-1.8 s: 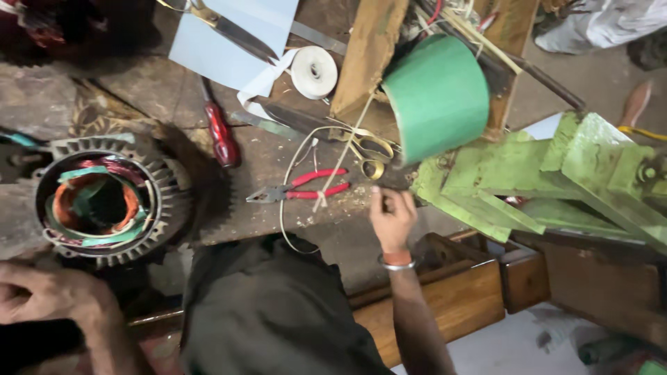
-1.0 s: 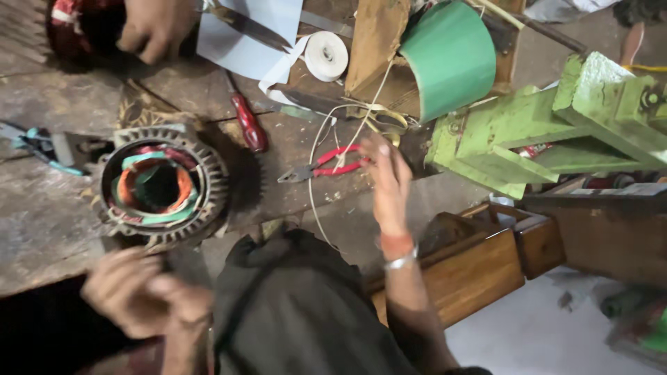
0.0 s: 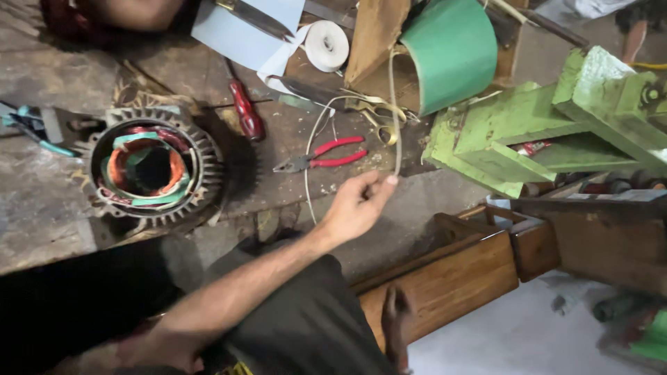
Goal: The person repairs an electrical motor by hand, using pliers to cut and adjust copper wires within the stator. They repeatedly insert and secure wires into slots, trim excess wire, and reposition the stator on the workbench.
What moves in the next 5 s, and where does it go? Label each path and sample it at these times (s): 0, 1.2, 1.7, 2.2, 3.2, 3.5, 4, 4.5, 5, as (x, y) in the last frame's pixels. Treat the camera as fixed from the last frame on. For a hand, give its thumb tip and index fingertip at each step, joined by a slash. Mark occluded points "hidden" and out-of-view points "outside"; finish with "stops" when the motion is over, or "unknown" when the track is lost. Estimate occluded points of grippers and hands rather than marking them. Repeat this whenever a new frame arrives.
motor stator with copper windings and green insulation: (149, 170) (149, 170) (153, 186) (178, 179) (156, 168) stops
long straight white wire sleeve: (396, 112) (340, 109) stops
left hand: (394, 179)/(380, 196) (82, 200)/(103, 212) (94, 156)/(89, 170) (135, 72)/(129, 75) (83, 168)/(72, 156) (111, 152)/(104, 145) (8, 192)/outside outside (185, 317)/(162, 303)
right hand: (388, 282)/(387, 281) (350, 99)/(348, 94) (230, 131)/(225, 120) (257, 199)/(264, 184) (346, 145)/(323, 151) (328, 176)/(311, 168) (307, 198)/(303, 201) (269, 180)/(256, 184) (214, 157)/(192, 163)

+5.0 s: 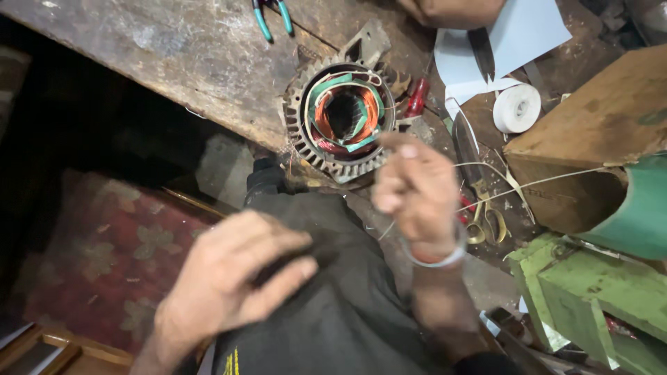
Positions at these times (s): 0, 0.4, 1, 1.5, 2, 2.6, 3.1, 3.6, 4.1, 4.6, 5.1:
motor stator with copper windings and green insulation: (342, 115) (346, 118) (341, 131) (342, 136) (347, 130) (350, 121) (342, 114) (342, 114) (342, 114) (342, 114) (347, 111)
left hand: (306, 264)/(302, 240) (357, 83)/(363, 64) (387, 92)/(392, 85) (390, 96)/(385, 85) (354, 102)/(378, 89) (336, 104)/(374, 78) (285, 135)/(286, 126) (339, 221)/(351, 222) (330, 181)/(335, 162) (297, 164)/(319, 140) (306, 155)/(318, 140)
right hand: (408, 148)/(381, 137) (475, 157)/(461, 151) (461, 157)/(469, 153) (476, 173)/(473, 171) (455, 180)/(474, 166) (393, 112)/(395, 86) (395, 236)/(401, 233) (412, 244)/(423, 232) (401, 201)/(400, 196) (390, 194)/(416, 180) (349, 165)/(339, 141)

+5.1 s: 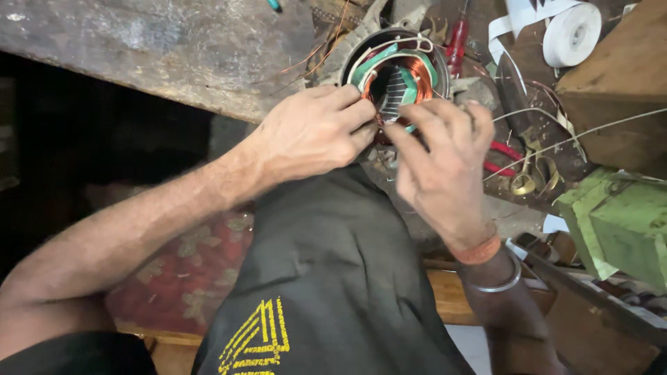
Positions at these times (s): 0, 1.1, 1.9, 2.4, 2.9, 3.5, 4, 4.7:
motor stator with copper windings and green insulation: (396, 85) (385, 91) (386, 91) (391, 93) (393, 93) (386, 93) (387, 104) (379, 91)
left hand: (354, 144)/(365, 125) (337, 140)/(338, 133) (334, 148)/(339, 136) (370, 137)/(359, 131) (370, 130)/(380, 113) (363, 146)/(377, 121) (388, 154)/(392, 144) (399, 144)/(402, 132)
right hand: (402, 147)/(391, 123) (389, 159)/(378, 141) (444, 155)/(456, 146) (562, 371)/outside outside (447, 177)/(468, 159) (455, 166)/(460, 161) (427, 229)/(424, 226)

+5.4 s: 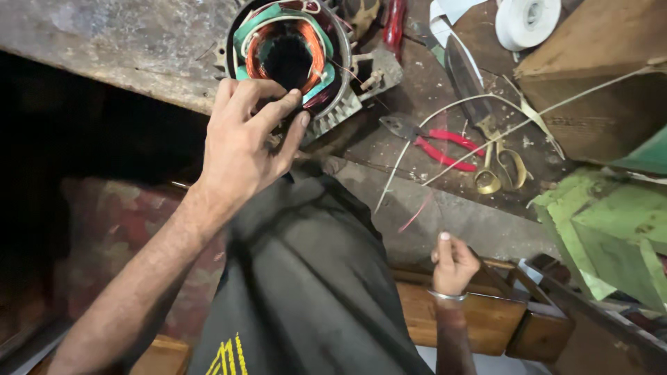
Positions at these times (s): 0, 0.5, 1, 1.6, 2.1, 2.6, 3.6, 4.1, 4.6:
motor stator with copper windings and green insulation: (290, 57) (301, 60) (308, 78) (306, 74) (309, 82) (313, 87) (309, 82) (302, 75) (297, 63)
left hand: (303, 115)/(301, 92) (289, 124)/(304, 99) (292, 77)/(307, 61) (222, 47)/(222, 12) (211, 34)/(214, 16) (251, 112)/(264, 77) (276, 131)/(284, 110) (265, 147)/(300, 134) (274, 162)/(299, 143)
right hand: (445, 231)/(440, 229) (553, 74)/(569, 54) (382, 97)/(377, 83) (464, 156)/(472, 149) (547, 236)/(551, 218) outside (318, 179)/(324, 167) (405, 162)/(412, 149) (376, 91)/(380, 69)

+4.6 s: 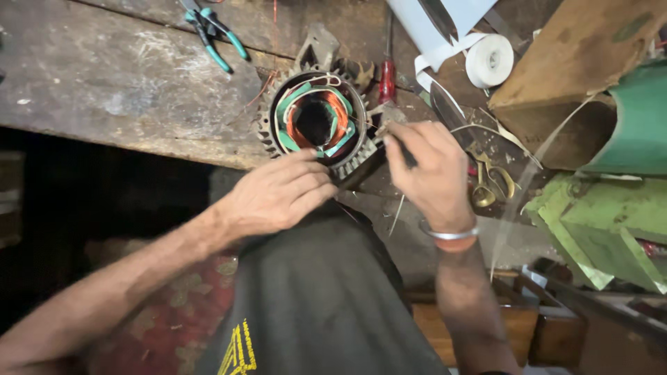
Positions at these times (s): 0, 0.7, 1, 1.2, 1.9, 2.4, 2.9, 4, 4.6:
motor stator with copper windings and green insulation: (315, 121) (313, 122) (310, 114) (285, 108) (269, 66) (278, 66) (291, 86) (314, 126) (317, 120)
left hand: (313, 203)/(332, 185) (325, 189)/(254, 89) (322, 174)/(253, 86) (293, 159)/(250, 86) (264, 102)/(242, 58) (276, 110)/(245, 51) (297, 138)/(243, 57) (326, 183)/(253, 98) (295, 170)/(293, 147)
right hand: (388, 137)/(390, 122) (320, 190)/(379, 134) (319, 177)/(362, 123) (296, 168)/(336, 103) (260, 121)/(304, 33) (271, 125)/(319, 57) (294, 147)/(337, 92) (324, 187)/(368, 144) (377, 178)/(386, 170)

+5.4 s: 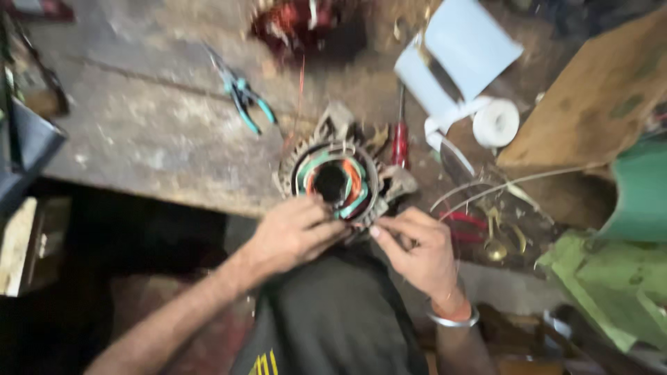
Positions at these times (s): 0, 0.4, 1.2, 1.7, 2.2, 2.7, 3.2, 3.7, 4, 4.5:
left hand: (334, 235)/(342, 221) (334, 232)/(344, 217) (339, 227)/(345, 215) (337, 223)/(344, 213) (333, 234)/(344, 216) (339, 226)/(347, 212) (332, 223)/(361, 181) (343, 217)/(354, 203) stops
right hand: (375, 227)/(378, 215) (379, 220)/(381, 209) (417, 280)/(411, 273) (441, 305)/(438, 294) (555, 282)/(556, 279) (372, 178)/(372, 155) (388, 208)/(388, 195) (368, 238)/(372, 221) (370, 238)/(373, 227) (373, 225)/(375, 219)

